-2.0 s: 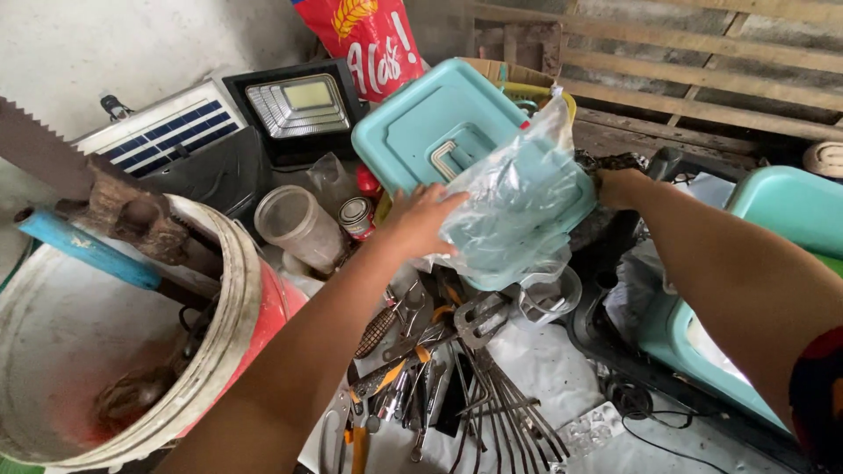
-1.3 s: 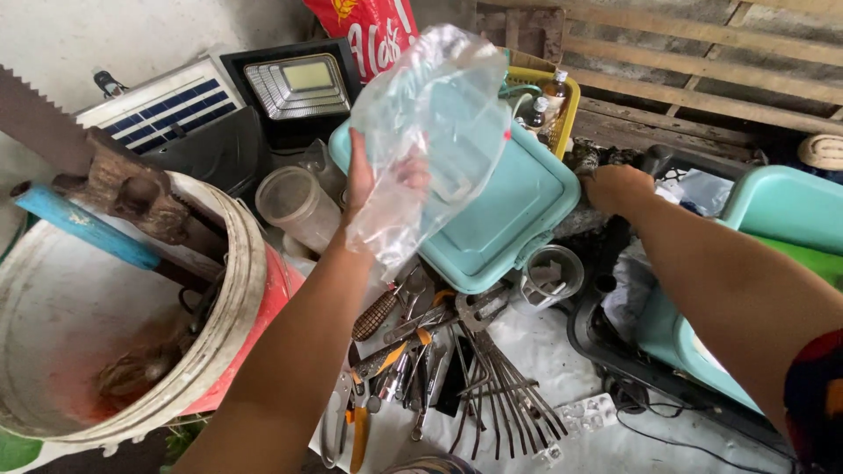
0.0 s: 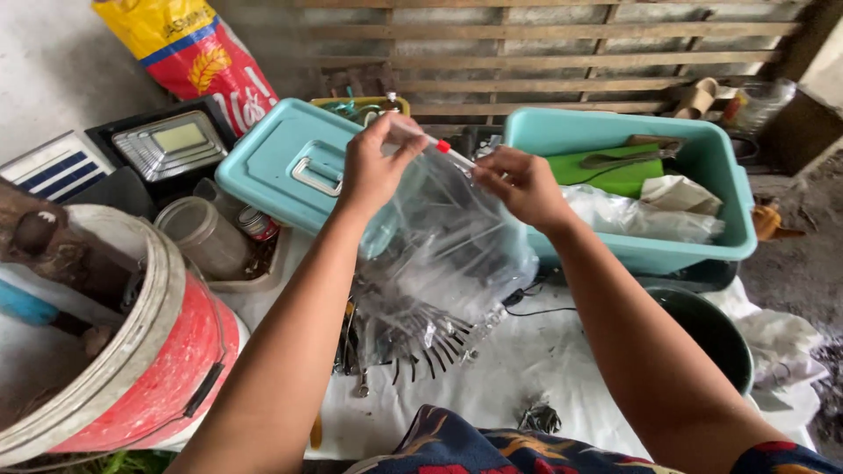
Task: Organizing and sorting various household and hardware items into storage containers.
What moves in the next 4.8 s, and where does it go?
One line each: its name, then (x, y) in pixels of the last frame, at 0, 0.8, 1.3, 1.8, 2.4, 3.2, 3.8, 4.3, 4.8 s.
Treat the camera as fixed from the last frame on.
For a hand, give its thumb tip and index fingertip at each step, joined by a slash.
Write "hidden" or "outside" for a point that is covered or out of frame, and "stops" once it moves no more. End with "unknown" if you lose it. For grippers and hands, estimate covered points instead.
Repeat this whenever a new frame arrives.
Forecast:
clear zip bag with red slider: (445, 237) (420, 227) (453, 241) (446, 263) (447, 247) (439, 238) (492, 205) (518, 253) (505, 263)
left hand: (431, 142)/(422, 120) (325, 150)/(293, 110) (422, 196)/(420, 193) (432, 204)/(442, 204) (446, 211)/(427, 185) (487, 229)/(506, 187) (504, 235)/(521, 193) (546, 291)/(574, 269) (444, 194)/(424, 184)
right hand: (476, 171)/(474, 171) (540, 169)/(542, 162) (508, 145)/(522, 142) (429, 193)/(451, 185) (440, 202)/(451, 186) (478, 192)/(457, 203) (533, 131)/(523, 134) (496, 190)/(496, 171) (477, 186)/(469, 200)

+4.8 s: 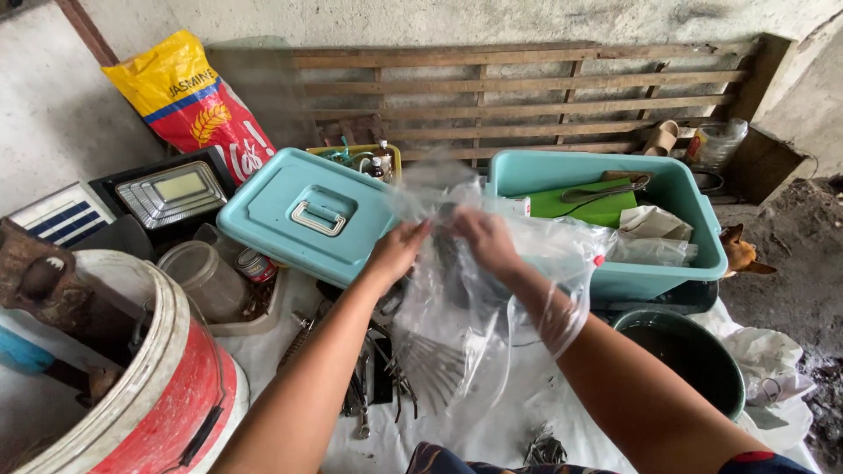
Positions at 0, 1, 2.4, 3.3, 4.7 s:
clear zip bag with red slider: (487, 283) (431, 276) (293, 221) (287, 229) (287, 229)
folded stack of translucent plastic bags: (619, 246) (619, 246) (619, 246) (560, 184) (304, 223)
left hand: (428, 224)/(409, 217) (343, 236)/(341, 237) (407, 243)/(401, 215) (561, 234)/(494, 196) (315, 263)/(266, 232)
right hand: (458, 216)/(452, 229) (444, 303)/(423, 237) (541, 263)/(538, 232) (518, 154)/(524, 125) (489, 239)/(522, 221)

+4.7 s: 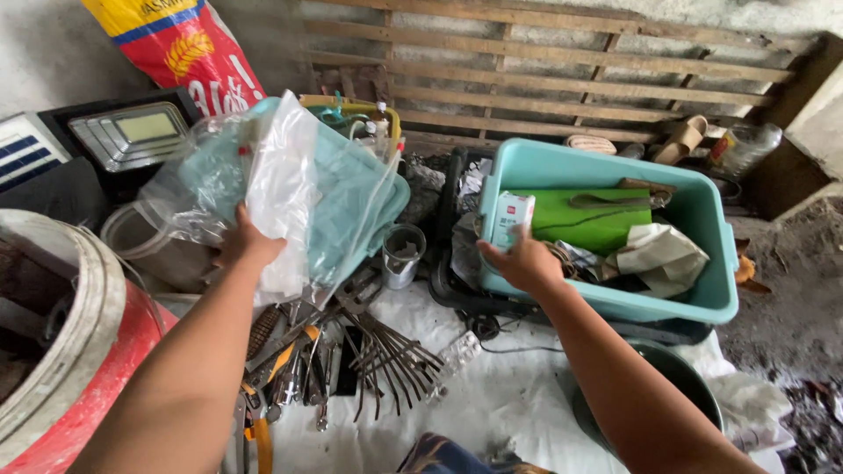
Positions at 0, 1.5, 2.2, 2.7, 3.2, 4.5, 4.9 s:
folded stack of translucent plastic bags: (281, 195) (296, 217) stops
lime green plastic container: (586, 219) (586, 219) (586, 219) (566, 212) (578, 204) (277, 206) (229, 194)
metal tongs: (616, 201) (547, 225) (486, 200) (406, 179) (441, 198) hidden hidden
thin black wire: hidden hidden (611, 261) (532, 211) (531, 184) (345, 205) (294, 216)
crumpled cream paper: (661, 257) (661, 257) (661, 257) (661, 257) (661, 257) (450, 258) (371, 264)
left hand: (290, 241)/(237, 200) (477, 230)/(454, 185) (489, 238)/(494, 235) (426, 206)/(430, 218) (446, 218)/(450, 223) (186, 240)/(233, 220) (185, 228)/(205, 215)
right hand: (486, 243)/(526, 226) (551, 238)/(556, 231) (497, 227)/(505, 210) (591, 228)/(624, 212) (602, 207)/(622, 209) (418, 213)/(420, 207) (406, 220)/(415, 217)

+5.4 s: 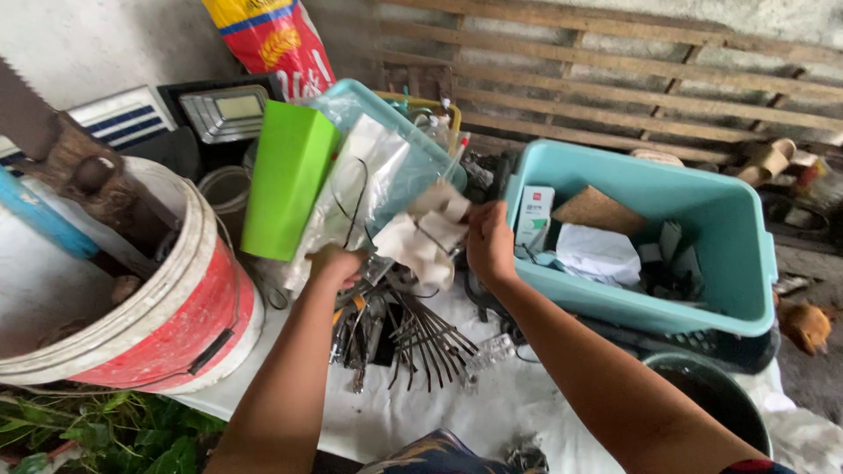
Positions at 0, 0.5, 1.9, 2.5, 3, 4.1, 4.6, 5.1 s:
thin black wire: (362, 211) (431, 210) (393, 226) (394, 225) (378, 218) stops
crumpled cream paper: (424, 237) (482, 218) (507, 196) (515, 211) (647, 257) (818, 442) (802, 459) (800, 446)
left hand: (370, 250)/(352, 266) (453, 208)/(450, 195) (474, 215)/(475, 211) (467, 218)/(473, 213) (589, 269)/(591, 243) outside outside outside
right hand: (471, 218)/(480, 212) (547, 214)/(546, 221) (512, 216)/(503, 209) (527, 229)/(539, 198) (672, 245)/(659, 240) (793, 456)/(839, 458) outside/(772, 448) (772, 461)/(796, 441)

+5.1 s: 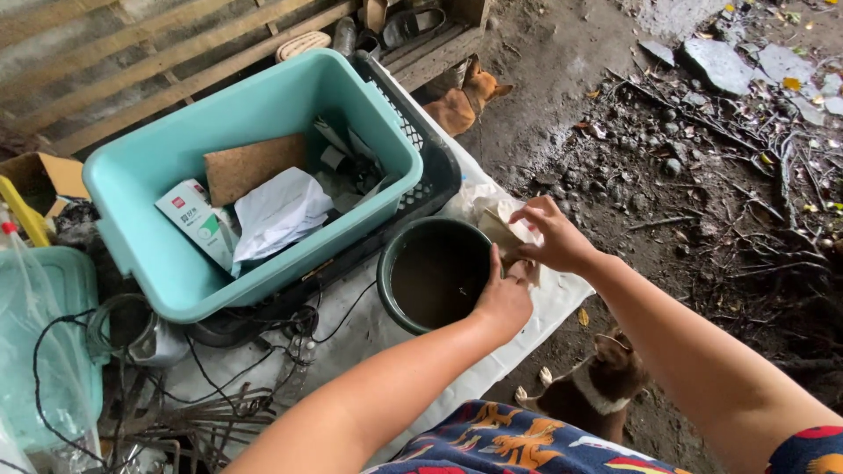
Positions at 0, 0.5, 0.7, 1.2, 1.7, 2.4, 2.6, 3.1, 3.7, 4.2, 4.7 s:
crumpled cream paper: (510, 234) (529, 257) (528, 261) (472, 294) stops
white printed paper sheet: (281, 213) (281, 213) (281, 213) (295, 200) (173, 207) (126, 240) (154, 229) (153, 260) (154, 265) (141, 276) (189, 264)
left hand: (510, 307)/(510, 297) (522, 297)/(540, 287) (459, 233)/(474, 226) (281, 238)/(252, 216) (81, 221)/(74, 215) (122, 311)/(112, 313) (168, 309)/(160, 304) (138, 288)/(160, 257) (107, 304)/(162, 261) (117, 289)/(141, 278) (193, 298)/(128, 235)
right hand: (511, 252)/(513, 224) (526, 251)/(513, 239) (525, 257)/(518, 253) (419, 163)/(438, 166) (237, 203)/(270, 162) (194, 253)/(198, 211) (228, 213)/(212, 209) (194, 195)/(198, 212) (206, 184)/(207, 211) (205, 222)/(213, 195) (245, 250)/(222, 209)

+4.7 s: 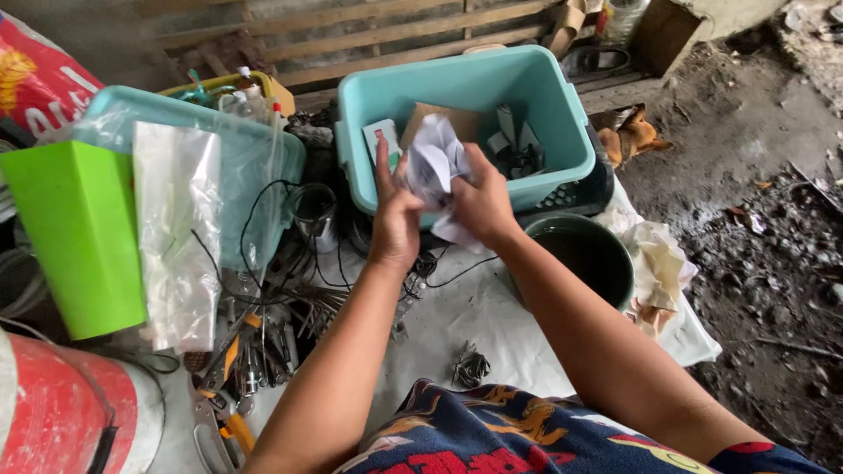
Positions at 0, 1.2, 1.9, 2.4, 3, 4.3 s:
teal plastic storage bin: (465, 134) (465, 134) (465, 134) (465, 134) (483, 158) (477, 143)
white printed paper sheet: (439, 169) (690, 196) (668, 281) (636, 253) (649, 264) (649, 264)
small white and green carton: (382, 142) (382, 142) (382, 142) (382, 142) (382, 142) (432, 138)
left hand: (419, 198)/(386, 138) (509, 186)/(513, 179) (447, 188)/(455, 184) (415, 203)/(411, 201) (436, 257)/(428, 241) (402, 192)/(374, 167)
right hand: (453, 182)/(453, 144) (709, 201)/(715, 196) (621, 276)/(623, 273) (622, 275)/(617, 275) (449, 187)/(448, 174) (448, 121)/(422, 137)

